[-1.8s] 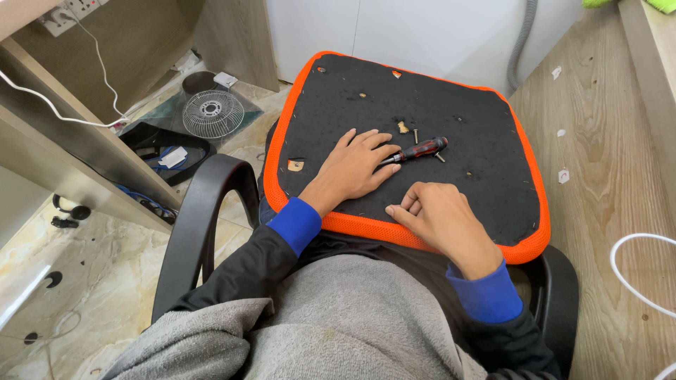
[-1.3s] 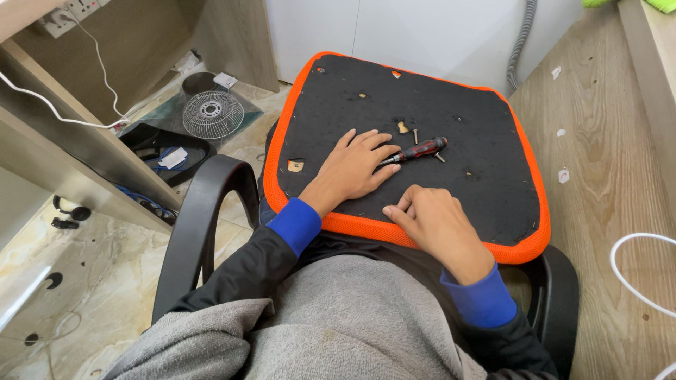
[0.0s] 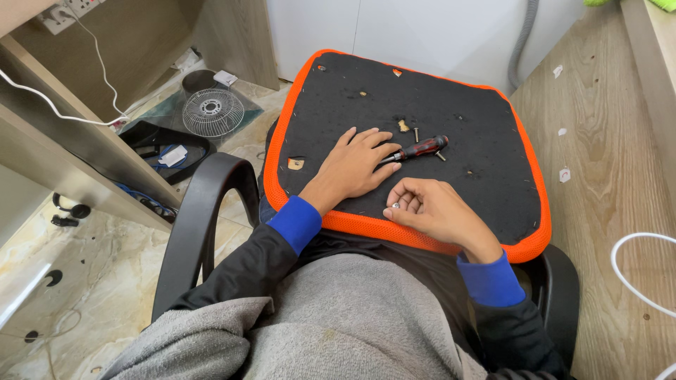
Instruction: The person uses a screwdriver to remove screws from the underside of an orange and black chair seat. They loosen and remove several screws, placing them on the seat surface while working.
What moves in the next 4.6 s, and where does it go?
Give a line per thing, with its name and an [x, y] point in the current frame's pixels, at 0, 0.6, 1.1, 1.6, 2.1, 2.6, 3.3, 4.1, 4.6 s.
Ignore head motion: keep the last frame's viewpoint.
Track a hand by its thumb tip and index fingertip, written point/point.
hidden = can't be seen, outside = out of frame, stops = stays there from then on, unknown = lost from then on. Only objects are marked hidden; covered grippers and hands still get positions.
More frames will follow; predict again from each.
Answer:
red and black screwdriver: [418, 148] [418, 148] [418, 148] [417, 146] [406, 138] [384, 76] [382, 74] [371, 67] [366, 61]
metal screw: [396, 206] hidden hidden hidden [396, 173] [387, 144] stops
metal screw: [440, 155] [440, 155] [440, 155] [440, 155] [440, 155] [440, 155] hidden hidden [371, 167]
left hand: [396, 166]/[395, 147] [395, 167]/[395, 147] [391, 165]/[395, 147] [381, 149]/[373, 146] [369, 134]/[364, 137] [344, 108]/[343, 112] [343, 106]/[341, 110] [339, 102]/[338, 110] [335, 101]/[335, 109]
right hand: [387, 213]/[395, 211] [391, 198]/[396, 198] [384, 184]/[387, 174] [385, 188]/[389, 170] [384, 187]/[390, 166] [432, 166]/[477, 136] [442, 163]/[442, 148] [424, 155]/[422, 161] [383, 168]/[379, 161]

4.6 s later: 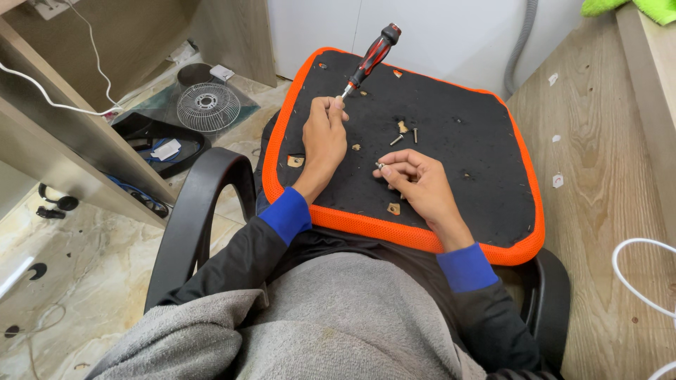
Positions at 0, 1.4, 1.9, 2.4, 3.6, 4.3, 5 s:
red and black screwdriver: [370, 61] [372, 65] [410, 93] [448, 121] [428, 121] [421, 120] [422, 111]
metal screw: [379, 166] hidden hidden hidden [354, 148] stops
left hand: [337, 100]/[337, 109] [339, 100]/[341, 111] [364, 112]/[364, 124] [379, 149]/[375, 131] [346, 153]/[355, 145] [345, 152]/[354, 145] [343, 149]/[349, 146]
right hand: [385, 168]/[381, 161] [362, 139]/[368, 128] [394, 123]/[407, 92] [440, 116]/[443, 107] [409, 126]/[483, 107] [411, 121]/[473, 98] [424, 106]/[472, 74]

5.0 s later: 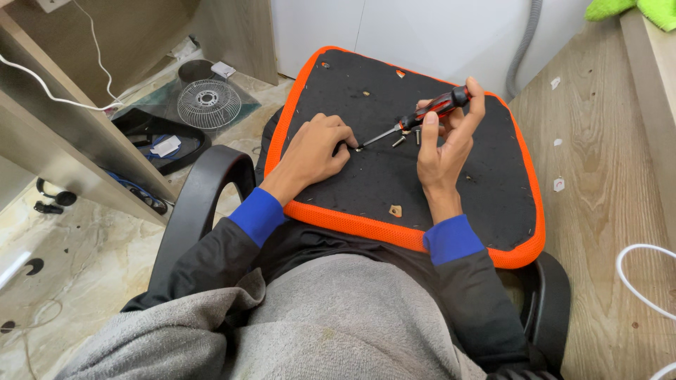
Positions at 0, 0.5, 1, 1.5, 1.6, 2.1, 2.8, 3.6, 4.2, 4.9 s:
red and black screwdriver: [425, 113] [422, 127] [421, 118] [410, 105] [408, 104] [421, 118] [425, 117] stops
left hand: [344, 149]/[350, 147] [340, 145]/[350, 147] [338, 148]/[351, 147] [341, 143]/[347, 136] [344, 144]/[349, 134] [353, 161]/[361, 143] [346, 148]/[346, 130] stops
right hand: [427, 108]/[476, 77] [421, 132]/[468, 102] [421, 118]/[470, 91] [401, 110]/[446, 71] [400, 101]/[441, 66] [421, 107]/[468, 81] [425, 110]/[478, 85] [430, 107]/[476, 80] [420, 114]/[475, 89] [427, 120]/[476, 92]

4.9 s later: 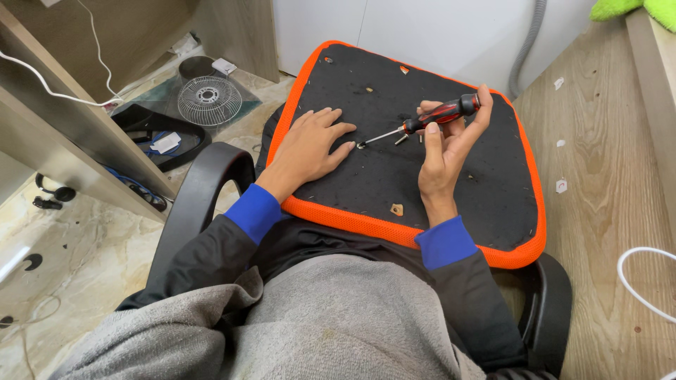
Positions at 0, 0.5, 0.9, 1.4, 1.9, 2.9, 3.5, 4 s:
red and black screwdriver: [431, 117] [432, 117] [433, 119] [429, 121] [421, 122] [435, 122] [431, 122] [414, 110]
left hand: [350, 146]/[351, 127] [351, 146]/[351, 126] [351, 146]/[351, 126] [350, 146]/[350, 126] [351, 146]/[353, 130] [353, 154]/[360, 141] stops
right hand: [431, 118]/[481, 90] [433, 117]/[483, 91] [439, 119]/[484, 91] [432, 120]/[481, 93] [418, 123]/[466, 97] [435, 118]/[486, 98] [428, 122]/[478, 100] [408, 109]/[460, 77]

